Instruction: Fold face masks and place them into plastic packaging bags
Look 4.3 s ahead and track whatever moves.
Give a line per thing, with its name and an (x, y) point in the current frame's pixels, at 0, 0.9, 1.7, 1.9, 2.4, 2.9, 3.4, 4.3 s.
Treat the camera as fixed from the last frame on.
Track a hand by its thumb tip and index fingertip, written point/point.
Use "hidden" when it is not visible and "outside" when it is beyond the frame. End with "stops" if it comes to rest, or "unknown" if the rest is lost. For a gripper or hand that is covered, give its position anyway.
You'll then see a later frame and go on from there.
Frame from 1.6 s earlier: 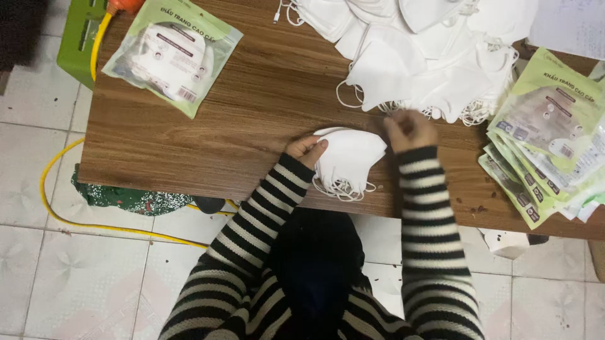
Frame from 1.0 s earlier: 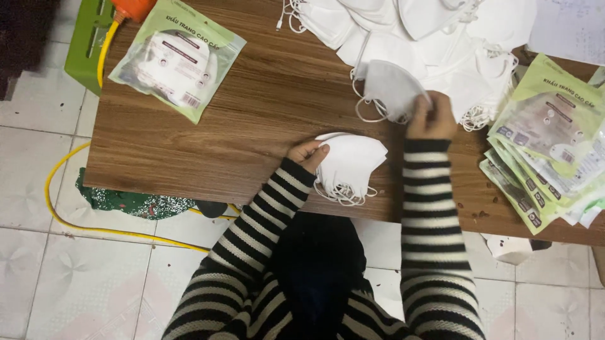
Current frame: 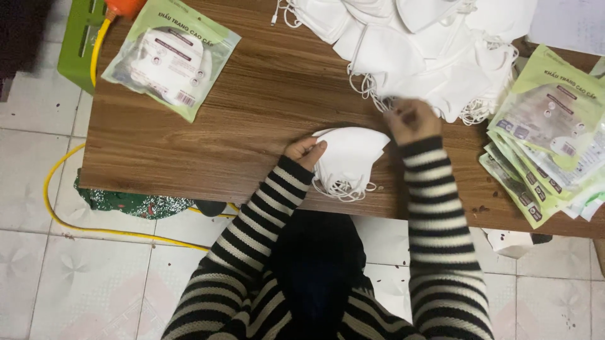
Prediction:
white face mask: (386, 57) (392, 78) (391, 83) (391, 82) (397, 84) (385, 142) (346, 158) hidden
white face mask: hidden hidden hidden hidden hidden (396, 81) (396, 81) (375, 130)
right hand: (386, 113)/(392, 106) (424, 91)/(428, 92) (406, 99)/(422, 86) (406, 100)/(421, 88) (414, 101)/(431, 88) (399, 134)/(407, 129) (372, 127)/(392, 114) (406, 122)/(412, 116)

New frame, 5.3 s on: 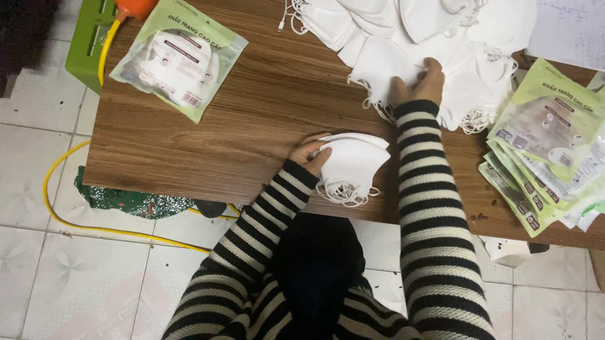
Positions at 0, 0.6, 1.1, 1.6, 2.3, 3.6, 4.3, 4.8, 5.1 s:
white face mask: (383, 68) (375, 135) (352, 158) (352, 161) hidden hidden hidden hidden hidden
white face mask: hidden hidden (403, 90) (403, 90) (405, 107) (402, 136) (357, 160) hidden hidden
white face mask: hidden hidden hidden hidden hidden (398, 94) (398, 94) (396, 102) (405, 106)
right hand: (395, 77)/(427, 61) (404, 130)/(408, 131) (378, 145)/(382, 141) (420, 91)/(459, 71) (416, 115)/(433, 102) (443, 127)/(443, 125) (397, 123)/(406, 120) (420, 111)/(426, 108) (435, 114)/(439, 114)

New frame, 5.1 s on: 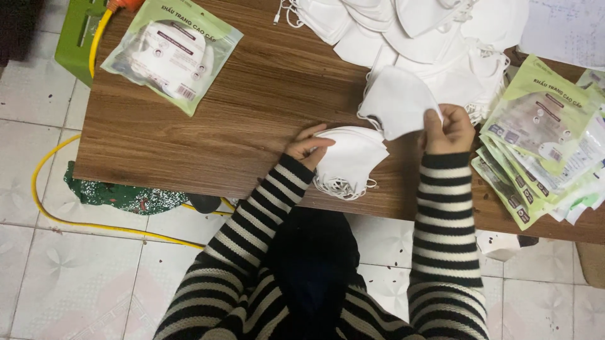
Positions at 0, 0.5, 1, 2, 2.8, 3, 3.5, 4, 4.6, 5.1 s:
stack of white face masks: (349, 161) (347, 161) (350, 161) (347, 160) (348, 162) (350, 162) (348, 163) (345, 164) (348, 162) (304, 128)
white face mask: (399, 102) (349, 156) (352, 156) hidden hidden hidden hidden hidden hidden hidden
white face mask: hidden (393, 96) (392, 97) (350, 152) (349, 156) hidden hidden hidden hidden hidden
white face mask: hidden hidden hidden (387, 91) (387, 91) (387, 91) (389, 102) (396, 119) (347, 156) hidden
left hand: (326, 146)/(331, 140) (328, 142)/(330, 139) (327, 146)/(328, 140) (326, 139)/(330, 141) (330, 144)/(330, 142) (330, 144)/(330, 143) (330, 145)/(330, 142) (328, 145)/(328, 144) (329, 143)/(330, 141) (278, 118)/(285, 109)
right hand: (428, 111)/(432, 110) (377, 149)/(380, 147) (405, 109)/(429, 88) (378, 142)/(378, 141) (377, 135)/(389, 143) (389, 118)/(398, 116) (397, 108)/(413, 91) (423, 114)/(422, 118) (369, 141)/(374, 148) (347, 168)/(361, 139)

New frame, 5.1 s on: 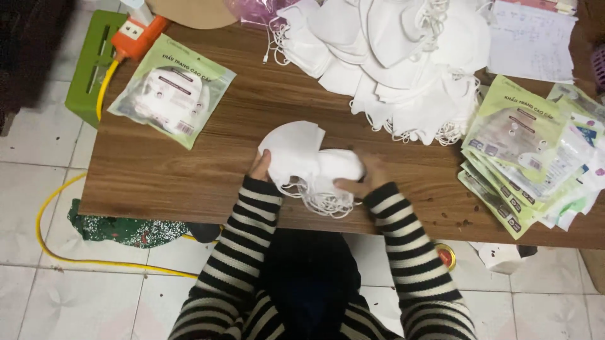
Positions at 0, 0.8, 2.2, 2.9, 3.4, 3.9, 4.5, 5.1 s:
stack of white face masks: (293, 153) (311, 165) (313, 163) (312, 167) (302, 168) (317, 178) stops
bunch of white face masks: (336, 178) (388, 125) (381, 127) stops
white face mask: hidden hidden (381, 119) (389, 122) (339, 166) (319, 183) stops
left hand: (268, 145)/(274, 137) (294, 149)/(297, 147) (295, 154)/(298, 144) (293, 157)/(296, 149) (295, 151)/(301, 147) (300, 156)/(305, 155) stops
right hand: (337, 188)/(348, 160) (396, 129)/(424, 111) (401, 131)/(406, 120) (410, 130)/(414, 121) (371, 153)/(368, 150) (440, 196)/(461, 193) (454, 211)/(456, 209) (422, 202)/(434, 196)

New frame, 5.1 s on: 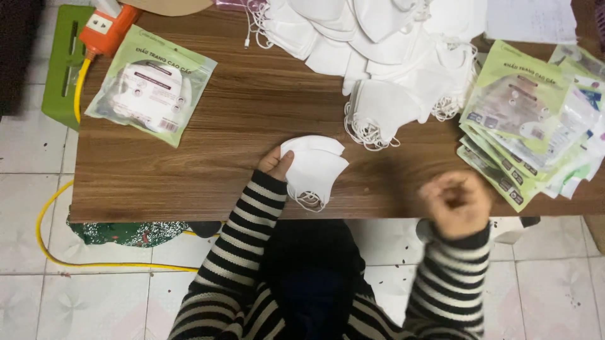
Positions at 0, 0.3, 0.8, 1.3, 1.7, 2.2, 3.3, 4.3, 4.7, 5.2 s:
white face mask: hidden (383, 105) (383, 105) (378, 103) (379, 99) (313, 172) (315, 169) (313, 168) hidden hidden
white face mask: hidden hidden hidden hidden hidden (378, 104) (378, 104) (369, 102) (340, 139) (312, 170)
left hand: (292, 149)/(297, 147) (289, 151)/(295, 145) (293, 157)/(290, 137) (291, 157)/(297, 148) (296, 158)/(300, 148) (299, 153)/(301, 145) (294, 152)/(300, 145) (294, 150)/(300, 144) (292, 149)/(300, 147) (296, 150)/(302, 150)
right hand: (425, 188)/(438, 182) (380, 190)/(388, 198) (389, 115)/(414, 82) (389, 112)/(404, 94) (394, 97)/(401, 94) (321, 160)/(324, 157) (381, 110)/(399, 81) (389, 102)/(394, 91) (353, 124)/(358, 119) (320, 157)/(323, 151)

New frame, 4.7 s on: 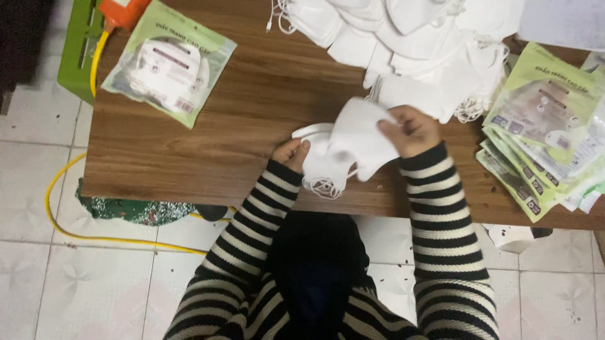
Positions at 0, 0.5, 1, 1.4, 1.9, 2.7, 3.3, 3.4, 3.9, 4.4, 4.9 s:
white face mask: (364, 135) (330, 164) (331, 162) hidden hidden hidden hidden hidden hidden hidden hidden
white face mask: hidden (399, 100) (399, 100) (395, 98) (395, 97) (390, 99) (388, 102) (395, 105) (337, 166) (331, 163) (327, 162)
right hand: (375, 120)/(380, 115) (335, 151)/(338, 146) (402, 110)/(423, 84) (401, 110)/(423, 83) (404, 108)/(418, 87) (403, 107)/(409, 93) (409, 103)/(413, 99) (416, 99)/(423, 96) (345, 148)/(347, 132) (334, 147)/(338, 133) (328, 148)/(332, 131)

